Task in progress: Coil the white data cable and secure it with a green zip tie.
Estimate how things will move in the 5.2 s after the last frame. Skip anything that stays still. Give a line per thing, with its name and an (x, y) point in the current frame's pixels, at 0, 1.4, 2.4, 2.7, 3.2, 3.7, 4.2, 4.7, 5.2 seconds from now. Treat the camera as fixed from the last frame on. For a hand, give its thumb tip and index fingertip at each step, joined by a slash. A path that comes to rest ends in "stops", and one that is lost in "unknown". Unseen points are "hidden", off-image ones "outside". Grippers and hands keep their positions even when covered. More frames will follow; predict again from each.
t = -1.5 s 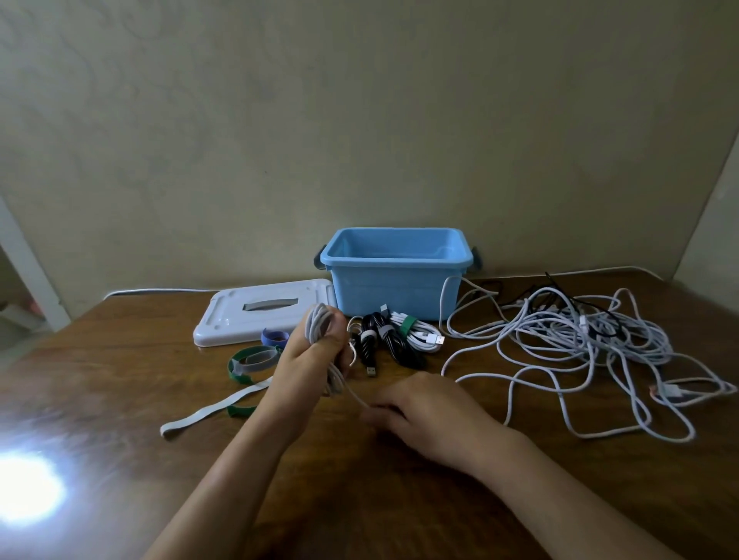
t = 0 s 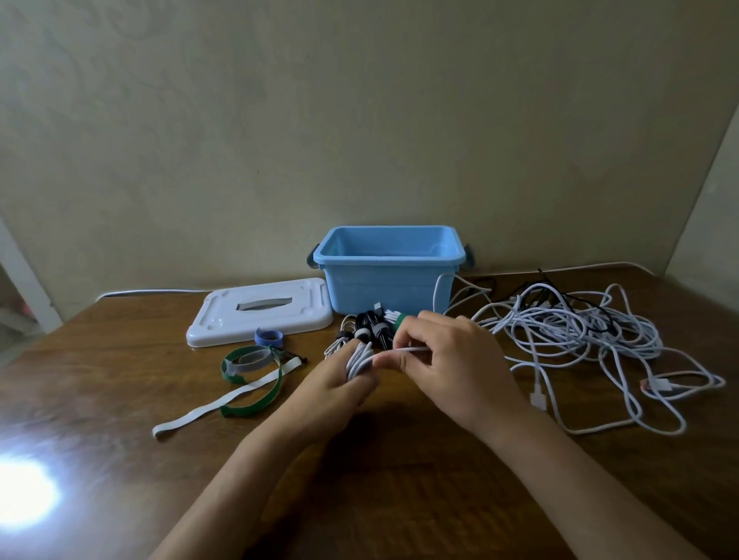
white data cable: (360, 359) (312, 337) (331, 338) (351, 353) (362, 358) (365, 357) (369, 358) (374, 363) (383, 366)
left hand: (380, 369)/(380, 372) (327, 306)/(342, 332) (367, 337)/(351, 343) (401, 393)/(368, 357) (383, 358)/(383, 372) (393, 371)/(392, 364) (391, 378)/(383, 338) (396, 389)/(392, 347) (391, 356)/(379, 334)
right hand: (373, 352)/(397, 354) (375, 358)/(377, 373) (365, 394)/(354, 390) (372, 375)/(378, 368) (382, 356)/(392, 352) (389, 352)/(386, 348) (381, 356)/(380, 338) (360, 362)/(376, 371) (379, 330)/(396, 380)

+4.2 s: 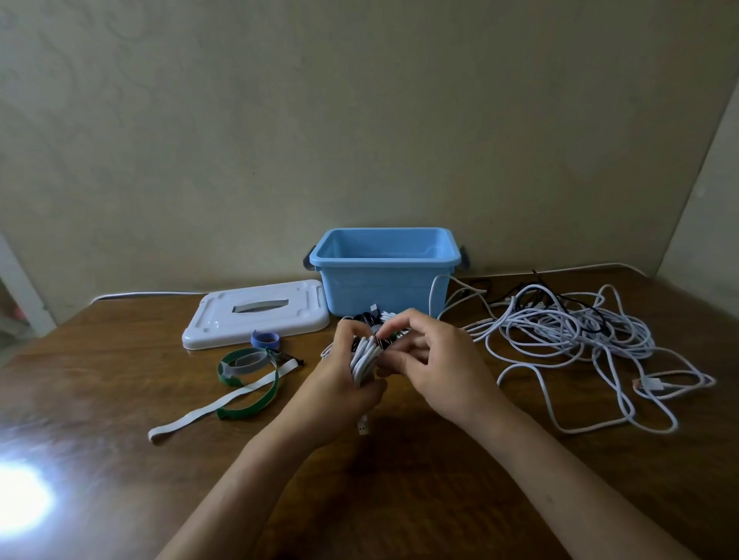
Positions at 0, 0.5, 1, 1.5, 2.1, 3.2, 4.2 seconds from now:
white data cable: (365, 359) (371, 365) (379, 367) (370, 377) (184, 379) (256, 357) (246, 351)
green hook-and-loop cable tie: (255, 406) (255, 406) (255, 406) (255, 406) (255, 406) (291, 363) (389, 315)
left hand: (387, 379)/(379, 340) (392, 391)/(388, 348) (387, 357)/(375, 335) (373, 379)/(363, 375) (198, 388)/(202, 402) (255, 361)/(243, 378) (256, 355)/(256, 362)
right hand: (378, 357)/(377, 340) (356, 363)/(372, 373) (375, 332)/(392, 381) (371, 341)/(400, 398) (253, 409)/(241, 381) (301, 374)/(294, 374) (385, 312)/(378, 310)

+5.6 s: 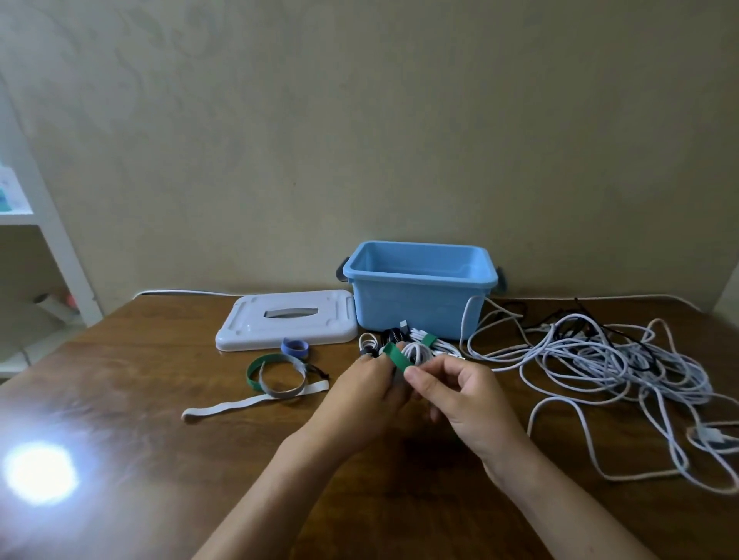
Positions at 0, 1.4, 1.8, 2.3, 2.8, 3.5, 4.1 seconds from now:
white data cable: (412, 354) (406, 357) (416, 360) (448, 415) (449, 422) (438, 431) (417, 405)
green hook-and-loop cable tie: (397, 357) (406, 374) (409, 383) (434, 417) (438, 413) (434, 418) (407, 391)
left hand: (414, 370)/(409, 391) (396, 345)/(399, 382) (403, 341)/(399, 357) (439, 388)/(441, 406) (438, 396)/(430, 406) (437, 408)/(442, 396) (410, 385)/(403, 400)
right hand: (405, 366)/(407, 382) (410, 385)/(405, 382) (410, 394)/(409, 410) (437, 384)/(428, 373) (436, 377)/(442, 367) (426, 378)/(425, 372) (398, 422)/(411, 361)

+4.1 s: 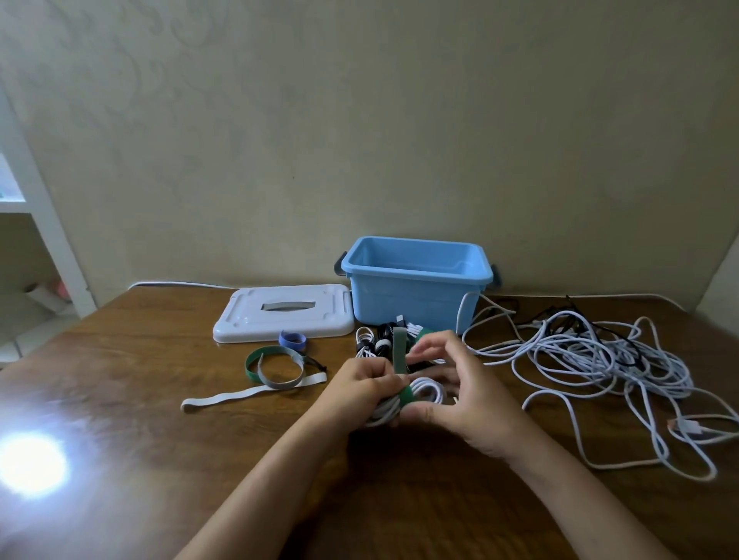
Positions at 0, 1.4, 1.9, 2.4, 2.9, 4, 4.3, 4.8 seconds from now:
white data cable: (413, 396) (420, 386) (423, 388) (422, 382) (428, 381) (429, 371) (432, 372) (420, 376)
green hook-and-loop cable tie: (404, 383) (406, 377) (410, 375) (409, 372) (419, 365) (414, 381) (420, 378) (366, 345)
left hand: (407, 377)/(400, 392) (409, 368)/(409, 375) (412, 376)/(411, 380) (409, 369)/(410, 374) (420, 376)/(421, 376) (416, 372)/(415, 367) (434, 390)/(416, 376) (428, 372)/(411, 385)
right hand: (396, 413)/(409, 354) (404, 401)/(413, 376) (406, 405)/(419, 384) (405, 397)/(413, 372) (406, 387)/(414, 379) (413, 376)/(417, 364) (422, 364)/(419, 369) (421, 349)/(418, 382)

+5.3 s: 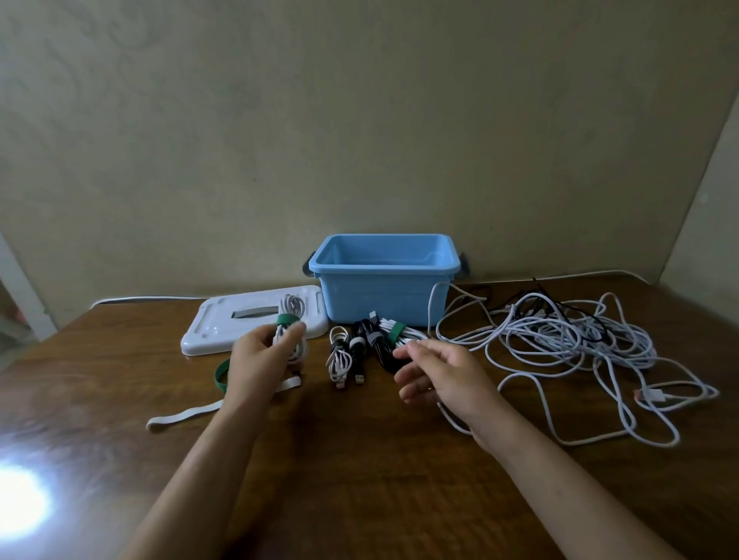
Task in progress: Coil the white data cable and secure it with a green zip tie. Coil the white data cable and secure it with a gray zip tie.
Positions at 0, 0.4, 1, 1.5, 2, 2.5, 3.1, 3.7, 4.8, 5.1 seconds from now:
white data cable: (291, 323) (324, 342) (326, 344) (319, 344) stops
green hook-and-loop cable tie: (288, 320) (329, 334) (325, 339) stops
white data cable: (565, 348) (565, 348) (566, 349) (570, 351) (574, 352) (551, 366) (566, 368) (550, 384) (451, 367) (410, 362)
left hand: (301, 321)/(302, 331) (340, 347)/(306, 314) (334, 345)/(334, 320) (389, 370)/(396, 353) (408, 405)/(404, 348) (418, 405)/(419, 362) (427, 415)/(436, 388) (430, 406)/(439, 370) (385, 370)/(388, 366) (333, 321)/(338, 320)
right hand: (410, 341)/(394, 354) (413, 349)/(399, 352) (436, 357)/(457, 341) (401, 406)/(394, 378) (422, 348)/(411, 337) (631, 358)/(622, 353) (660, 404)/(659, 396) (537, 350)/(527, 337) (458, 328)/(448, 337) (425, 337)/(415, 344)

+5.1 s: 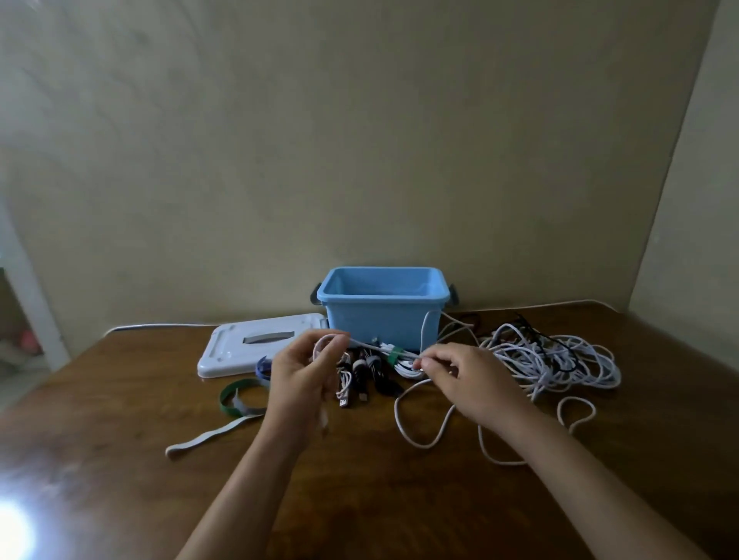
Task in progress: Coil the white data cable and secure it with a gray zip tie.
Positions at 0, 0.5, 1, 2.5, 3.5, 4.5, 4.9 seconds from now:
white data cable: (410, 375) (467, 382) (460, 390) (371, 364) (363, 373) (349, 411) (329, 402)
left hand: (345, 342)/(349, 341) (318, 326)/(322, 364) (347, 337)/(355, 373) (371, 358)/(380, 378) (384, 362)/(397, 374) (290, 322)/(295, 344) (336, 336)/(339, 352)
right hand: (422, 356)/(413, 362) (358, 403)/(350, 395) (354, 398)/(358, 402) (384, 371)/(389, 385) (373, 385)/(372, 398) (420, 391)/(437, 386) (359, 415)/(364, 391)

